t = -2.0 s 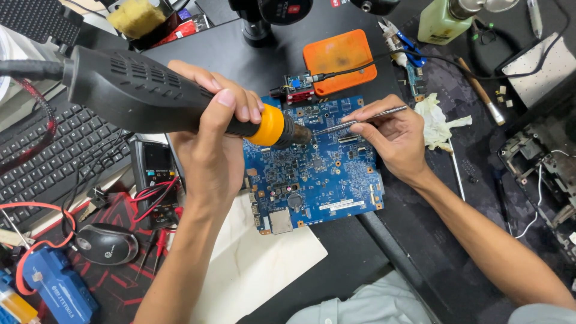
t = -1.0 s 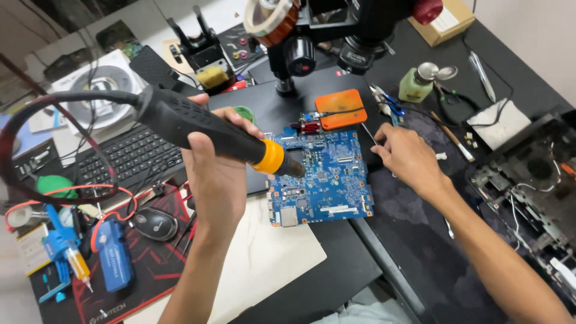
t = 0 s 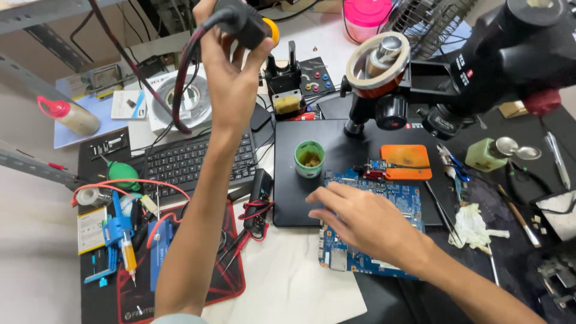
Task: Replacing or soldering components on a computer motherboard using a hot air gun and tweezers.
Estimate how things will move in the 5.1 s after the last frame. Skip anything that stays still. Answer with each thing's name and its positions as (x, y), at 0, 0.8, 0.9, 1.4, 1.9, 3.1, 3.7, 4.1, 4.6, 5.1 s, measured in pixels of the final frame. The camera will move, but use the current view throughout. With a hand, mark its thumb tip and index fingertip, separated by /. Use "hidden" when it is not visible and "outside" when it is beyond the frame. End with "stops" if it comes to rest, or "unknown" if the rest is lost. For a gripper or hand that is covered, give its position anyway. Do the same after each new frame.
black hot air gun with orange collar: (249, 25) (265, 14) (268, 15) (268, 16) (268, 15) stops
crumpled white tissue: (472, 226) (472, 226) (472, 226) (472, 226) (472, 226) (475, 220) (477, 202) (420, 195) (412, 188) (520, 183)
left hand: (273, 45)/(234, 10) (288, 9)/outside (289, 11)/outside (279, 11)/(260, 2) (286, 15)/outside (425, 212)/(415, 207) (447, 222)/(436, 209) (420, 200)/(422, 191) (412, 190)/(412, 180) (456, 193)/(461, 168)
right hand: (315, 217)/(317, 203) (333, 214)/(333, 202) (332, 215)/(332, 199) (341, 213)/(341, 199) (339, 221)/(337, 204) (485, 224)/(491, 210) (489, 215)/(496, 208) (436, 201)/(435, 195) (430, 205)/(428, 186) (525, 177)/(523, 167)

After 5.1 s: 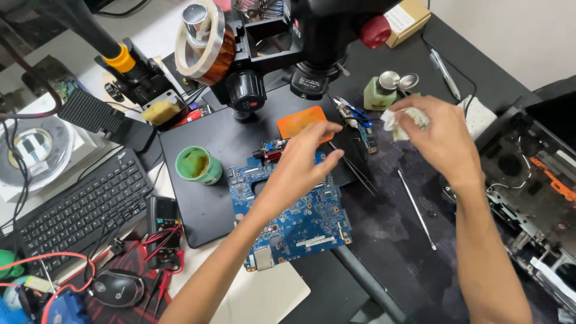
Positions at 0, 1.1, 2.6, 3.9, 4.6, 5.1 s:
crumpled white tissue: (403, 121) (389, 82) (384, 87) (390, 86) stops
left hand: (341, 153)/(338, 128) (380, 106)/(369, 90) (379, 105)/(369, 91) (374, 113)/(374, 93) (373, 116)/(373, 91) (370, 106)/(372, 88)
right hand: (397, 116)/(394, 106) (394, 97)/(389, 84) (397, 98)/(385, 86) (403, 100)/(386, 88) (394, 94)/(390, 86) (400, 102)/(385, 90)

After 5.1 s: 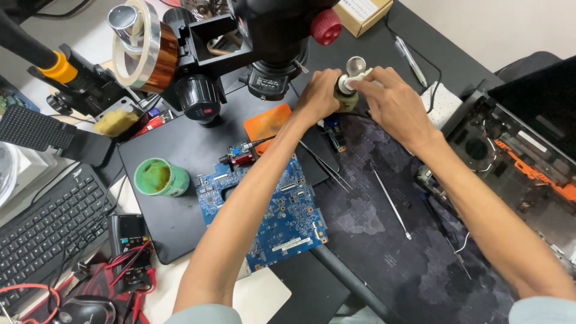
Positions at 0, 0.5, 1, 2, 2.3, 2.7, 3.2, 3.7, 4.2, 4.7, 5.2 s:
crumpled white tissue: (355, 80) (353, 80) (352, 80) (362, 97) (374, 100) (348, 140) (294, 174) (275, 186) (246, 197) (250, 199) (253, 189)
left hand: (341, 97)/(342, 79) (337, 97)/(340, 79) (338, 97)/(341, 80) (345, 106)/(341, 76) (342, 106)/(325, 65) (245, 217)/(228, 199) (248, 285)/(215, 256) (252, 288)/(225, 265) (252, 293)/(229, 268) stops
right hand: (368, 94)/(352, 82) (370, 93)/(351, 83) (369, 90)/(351, 82) (367, 82)/(356, 82) (382, 86)/(369, 85) (351, 126)/(341, 123) (289, 174)/(284, 169) (267, 192)/(262, 182) (255, 205)/(243, 198) (258, 206)/(252, 199) (261, 211)/(248, 203)

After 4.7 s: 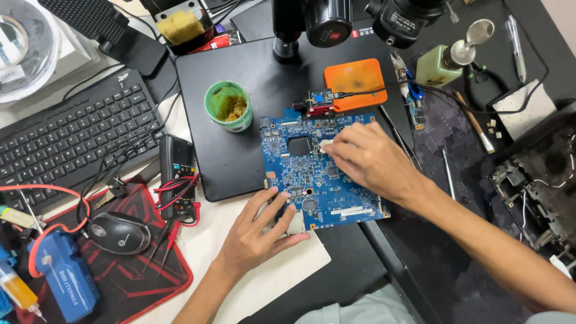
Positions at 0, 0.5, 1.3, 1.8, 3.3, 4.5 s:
crumpled white tissue: (327, 145) (335, 134) (320, 133) (317, 132) (326, 140) (322, 124)
right hand: (334, 154)/(330, 145) (336, 160)/(326, 148) (324, 161)/(314, 151) (321, 162)/(310, 150) (323, 160)/(321, 151) (320, 143)/(318, 136)

